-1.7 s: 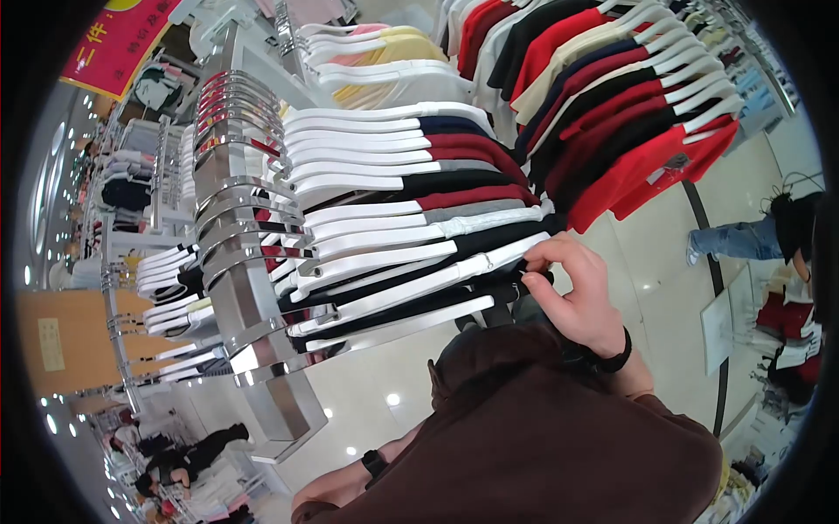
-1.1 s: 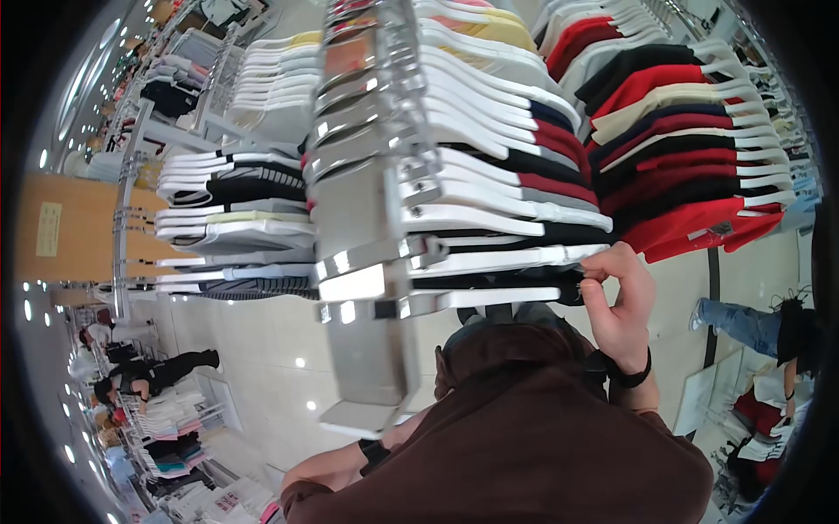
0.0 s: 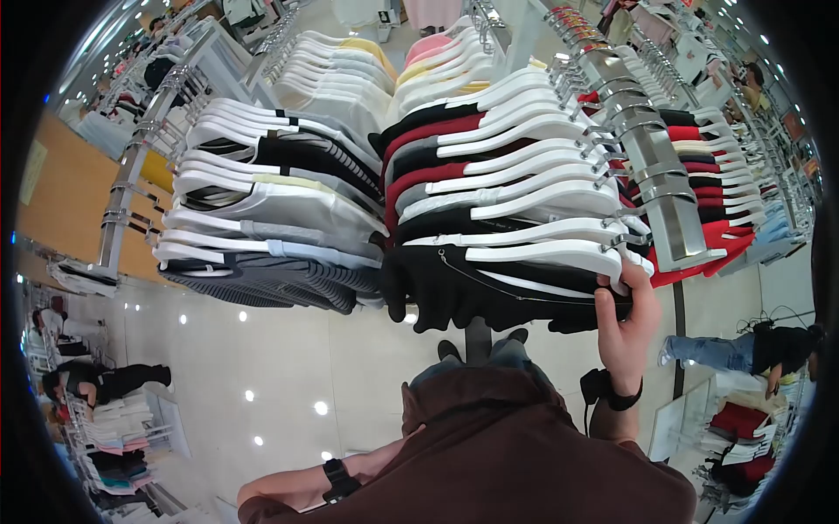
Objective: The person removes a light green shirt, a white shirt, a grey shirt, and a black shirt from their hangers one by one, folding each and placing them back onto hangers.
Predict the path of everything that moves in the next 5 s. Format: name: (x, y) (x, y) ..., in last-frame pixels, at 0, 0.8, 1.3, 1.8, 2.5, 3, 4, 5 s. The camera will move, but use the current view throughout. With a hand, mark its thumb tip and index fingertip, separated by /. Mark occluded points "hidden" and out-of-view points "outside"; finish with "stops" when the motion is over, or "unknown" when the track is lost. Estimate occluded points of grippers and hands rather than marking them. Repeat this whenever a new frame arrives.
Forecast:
black shirt: (492, 299) (526, 307) (538, 329) (526, 330) (522, 345) (525, 339) (514, 358) (459, 370)
white plastic hanger: (570, 253) (588, 264) (593, 276) (587, 274) (584, 278) (584, 271) (600, 280) (556, 272)
left hand: (426, 429)/(443, 443) (450, 285)/(450, 261) (459, 307)/(457, 294) (434, 303)/(433, 289) (426, 318)/(413, 308) (431, 324)/(418, 309) (444, 322)/(456, 311) (400, 396)/(402, 389)
right hand: (598, 292)/(613, 271) (628, 302)/(640, 278) (641, 290)/(634, 290) (639, 295)/(637, 295) (649, 295)/(623, 295) (649, 291)/(623, 272) (595, 314)/(585, 346) (538, 363)/(541, 380)

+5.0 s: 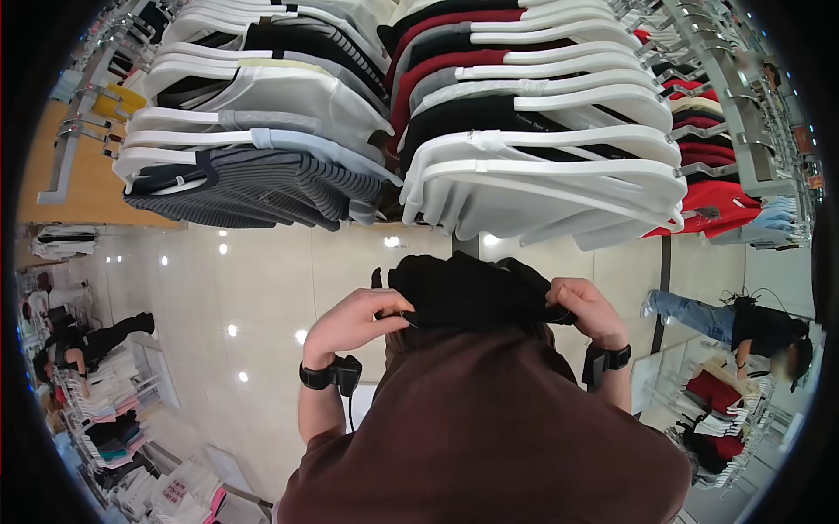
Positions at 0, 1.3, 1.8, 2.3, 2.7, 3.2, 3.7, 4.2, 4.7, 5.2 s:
black shirt: (472, 291) (557, 334) (570, 358) (560, 373) (565, 370) (567, 363) (577, 353) (574, 366) (558, 367) (545, 340)
left hand: (403, 321)/(405, 313) (534, 334)/(539, 330) (547, 374)/(550, 364) (534, 392)/(539, 377) (549, 393)/(549, 381) (549, 384)/(549, 373) (564, 393)/(586, 369) (543, 383)/(561, 352) (541, 375)/(549, 358) (536, 360)/(534, 350)
right hand: (561, 288)/(559, 308) (580, 329)/(559, 337) (580, 373)/(564, 359) (570, 381)/(559, 359) (565, 391)/(549, 377) (564, 391)/(553, 383) (570, 383)/(564, 369) (570, 404)/(567, 394) (578, 382)/(577, 367) (570, 345)/(571, 335)

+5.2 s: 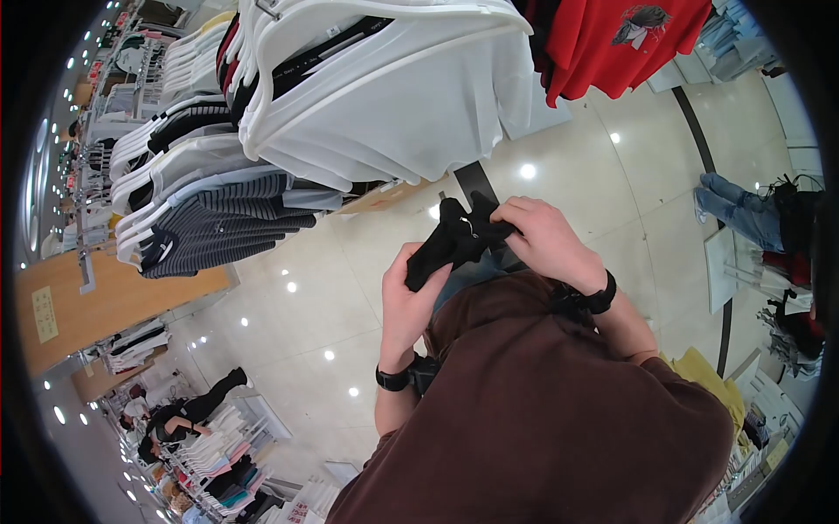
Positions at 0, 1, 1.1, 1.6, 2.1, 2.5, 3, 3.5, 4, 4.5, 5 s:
black shirt: (456, 238) (484, 237) (483, 232) (457, 209) (442, 183) (487, 147) hidden outside outside stops
white plastic hanger: (321, 24) (321, 24) (321, 24) (321, 24) (321, 24) (321, 24) (321, 24) (321, 24) (321, 24) (357, 51) (368, 73)
white plastic hanger: hidden hidden hidden (314, 19) (314, 19) (314, 19) (314, 19) (314, 19) (314, 19) (314, 19) (348, 38)
left hand: (444, 265)/(440, 254) (494, 274)/(477, 231) (492, 265)/(465, 215) (446, 228)/(449, 199) (395, 189)/(403, 163) (313, 199)/(331, 132) (355, 177)/(371, 149) (356, 199)/(366, 171) (263, 185)/(260, 166) (246, 156)/(251, 145) (246, 160)/(237, 132)
right hand: (506, 236)/(501, 223) (497, 251)/(483, 233) (497, 250)/(487, 236) (469, 251)/(443, 185) (401, 227)/(388, 167) (496, 136)/(484, 94) unknown

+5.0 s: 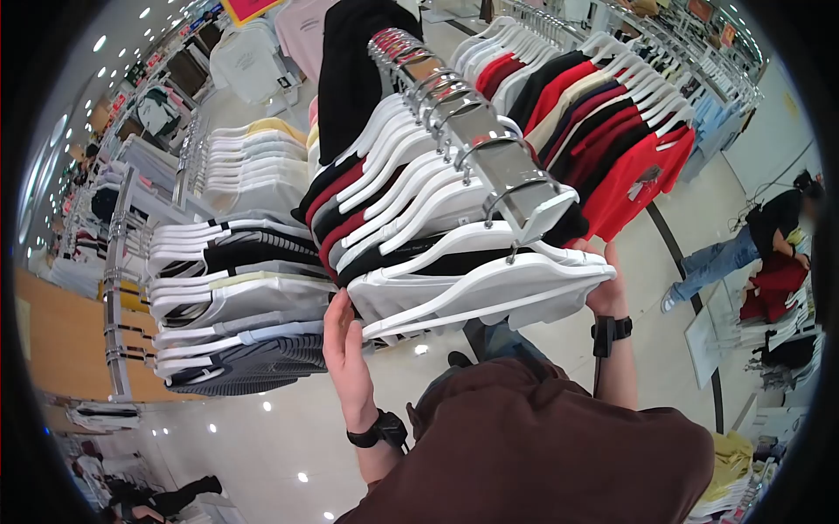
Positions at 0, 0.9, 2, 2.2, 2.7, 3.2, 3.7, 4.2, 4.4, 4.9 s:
white shirt: (472, 295) (474, 300) (465, 308) (472, 306) (467, 329) (450, 334) (456, 351) (475, 369) stops
white plastic hanger: (482, 237) (464, 243) (477, 243) (483, 241) (498, 235) (495, 220) stops
left hand: (357, 324)/(344, 292) (350, 312)/(353, 298) (358, 325)/(346, 319) (374, 325)/(361, 324) (391, 332)/(381, 327) (377, 338)/(378, 334) (378, 364)/(381, 363) (409, 401)/(413, 394) (416, 410)/(414, 407) (435, 414)/(435, 408)
right hand: (610, 235)/(576, 246) (586, 231)/(562, 227) (547, 246)/(534, 239) (532, 262)/(521, 262) (489, 302)/(484, 296) (497, 302)/(498, 302) (518, 313)/(504, 300) (529, 335)/(516, 330) (530, 349)/(519, 349) (534, 366)/(523, 359)

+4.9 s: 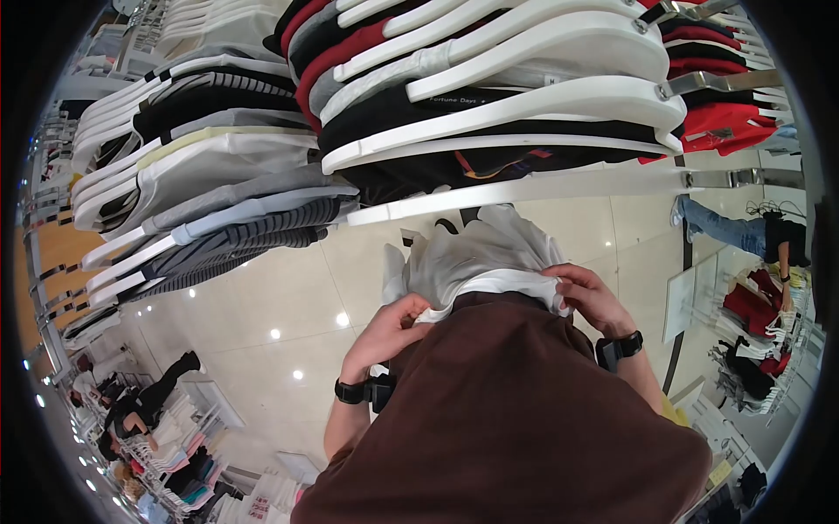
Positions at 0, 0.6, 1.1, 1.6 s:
left hand: (432, 323)/(431, 314) (430, 332)/(428, 321) (426, 341)/(426, 329) (425, 335)/(417, 330)
right hand: (558, 288)/(546, 275) (551, 283)/(542, 272) (551, 295)/(545, 284) (546, 304)/(549, 296)

